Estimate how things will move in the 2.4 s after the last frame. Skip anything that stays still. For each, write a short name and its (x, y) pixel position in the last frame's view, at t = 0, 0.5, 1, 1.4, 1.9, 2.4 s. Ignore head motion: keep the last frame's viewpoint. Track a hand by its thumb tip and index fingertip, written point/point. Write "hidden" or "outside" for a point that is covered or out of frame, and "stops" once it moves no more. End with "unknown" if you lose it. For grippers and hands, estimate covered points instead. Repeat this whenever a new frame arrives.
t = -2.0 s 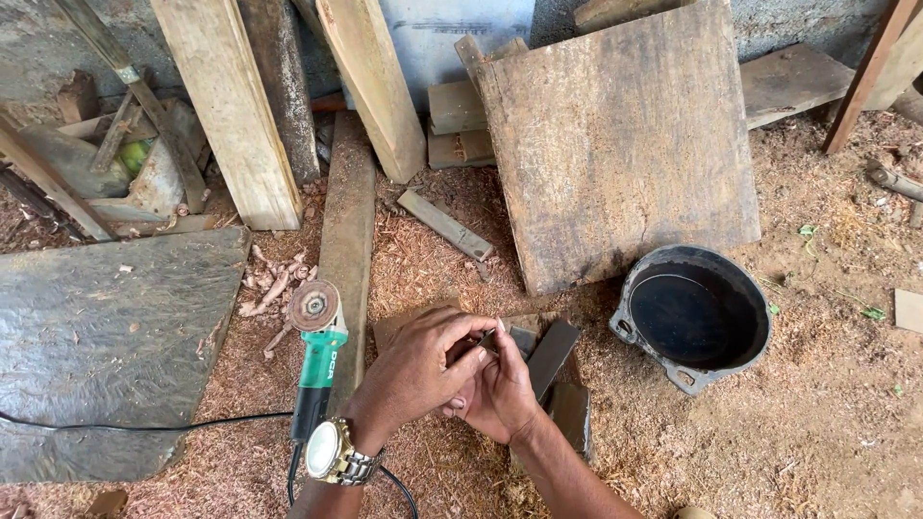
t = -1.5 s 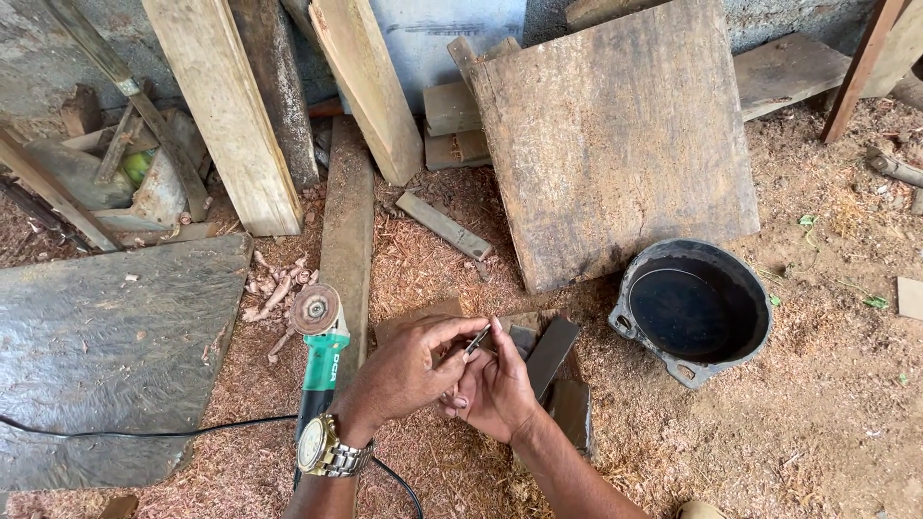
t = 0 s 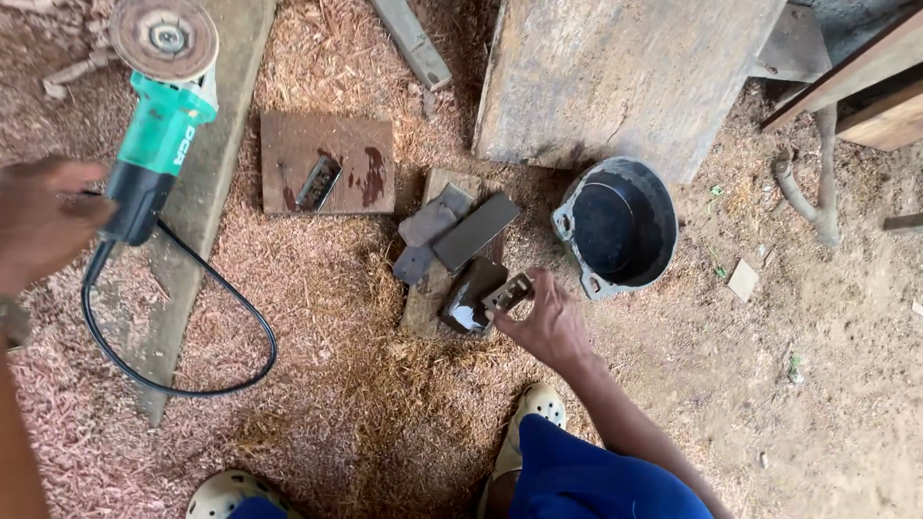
small metal planer blade in a slotted holder: (508, 294) (494, 289) (508, 283) (457, 342) (459, 332) (518, 277)
right hand: (494, 313)/(533, 269) (478, 310)/(517, 270) (488, 298)/(527, 267) (445, 370)/(474, 315) (453, 365)/(473, 306) (504, 295)/(540, 265)

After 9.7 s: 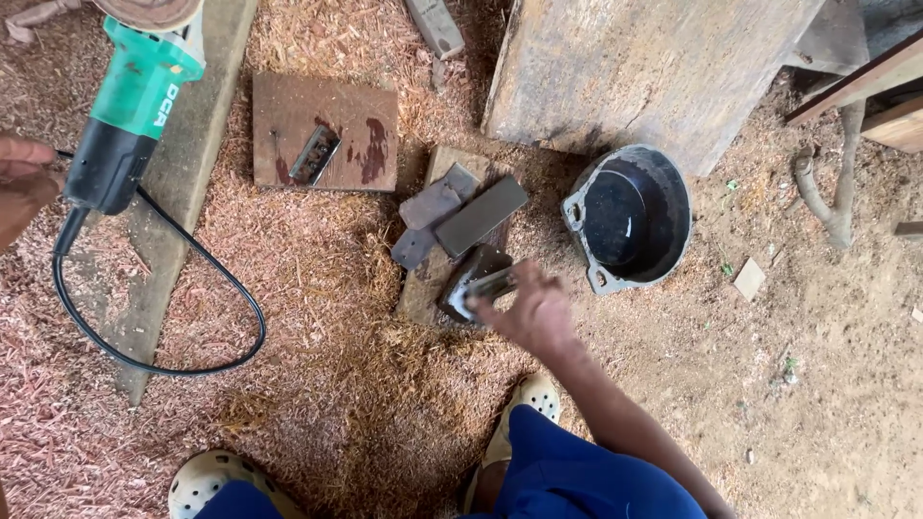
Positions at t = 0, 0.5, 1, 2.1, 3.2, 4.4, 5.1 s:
small metal planer blade in a slotted holder: (492, 283) (464, 311) (460, 330) (527, 267) (480, 308) (458, 320) (514, 270)
right hand: (475, 303)/(523, 267) (464, 315)/(506, 296) (453, 342)/(487, 303) (508, 278)/(555, 254) (469, 329)/(508, 297) (453, 323)/(493, 292) (493, 285)/(535, 257)

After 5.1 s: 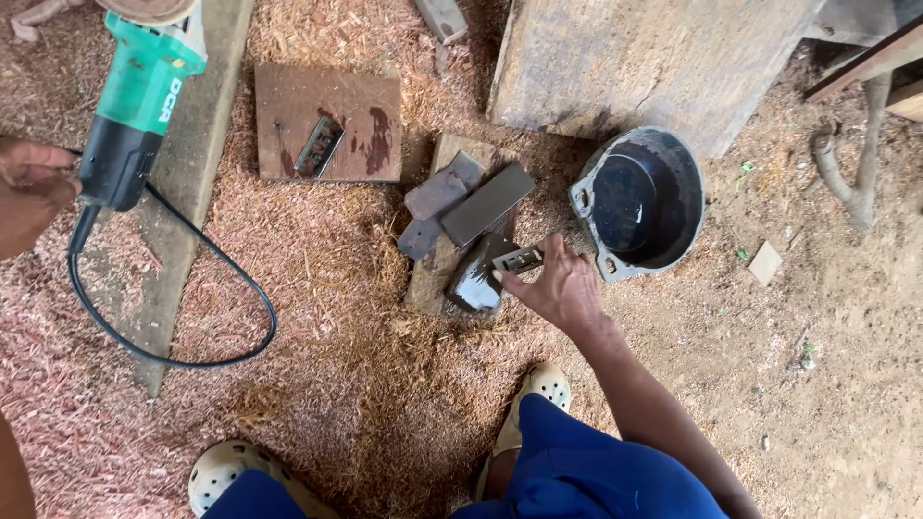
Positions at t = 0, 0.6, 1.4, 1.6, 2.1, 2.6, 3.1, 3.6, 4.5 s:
small metal planer blade in a slotted holder: (518, 261) (469, 303) (505, 266) (499, 291) (518, 268) (508, 262) (501, 264) (488, 288) (517, 279)
right hand: (496, 277)/(539, 248) (500, 327)/(475, 307) (513, 296)/(508, 259) (481, 315)/(528, 265) (501, 283)/(540, 258) (488, 276)/(531, 245) (489, 279)/(540, 246) (488, 295)/(499, 264) (551, 263)/(530, 284)

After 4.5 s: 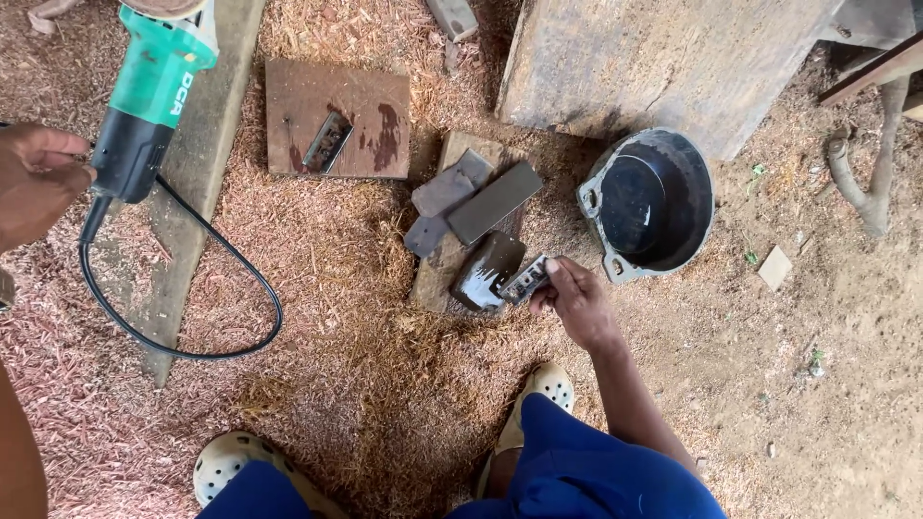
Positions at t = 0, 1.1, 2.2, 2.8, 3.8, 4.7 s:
small metal planer blade in a slotted holder: (525, 280) (506, 282) (488, 309) (514, 267) (514, 288) (507, 281)
right hand: (558, 264)/(537, 285) (496, 314)/(528, 255) (486, 332)/(507, 274) (506, 296)/(531, 247) (500, 316)/(522, 261) (504, 302)/(531, 250)

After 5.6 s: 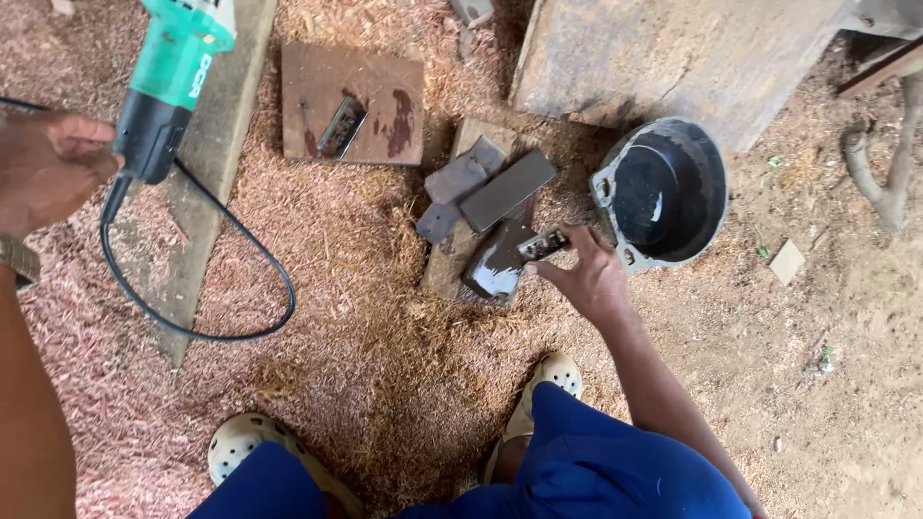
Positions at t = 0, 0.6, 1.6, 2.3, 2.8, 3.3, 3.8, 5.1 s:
small metal planer blade in a slotted holder: (542, 245) (520, 281) (509, 291) (507, 292) (528, 257) (498, 298) (532, 269) (510, 277)
right hand: (526, 270)/(559, 233) (546, 300)/(496, 277) (504, 311)/(524, 263) (502, 321)/(520, 264) (519, 280)/(546, 238) (497, 315)/(515, 266) (514, 292)/(542, 245) (505, 293)/(528, 249)

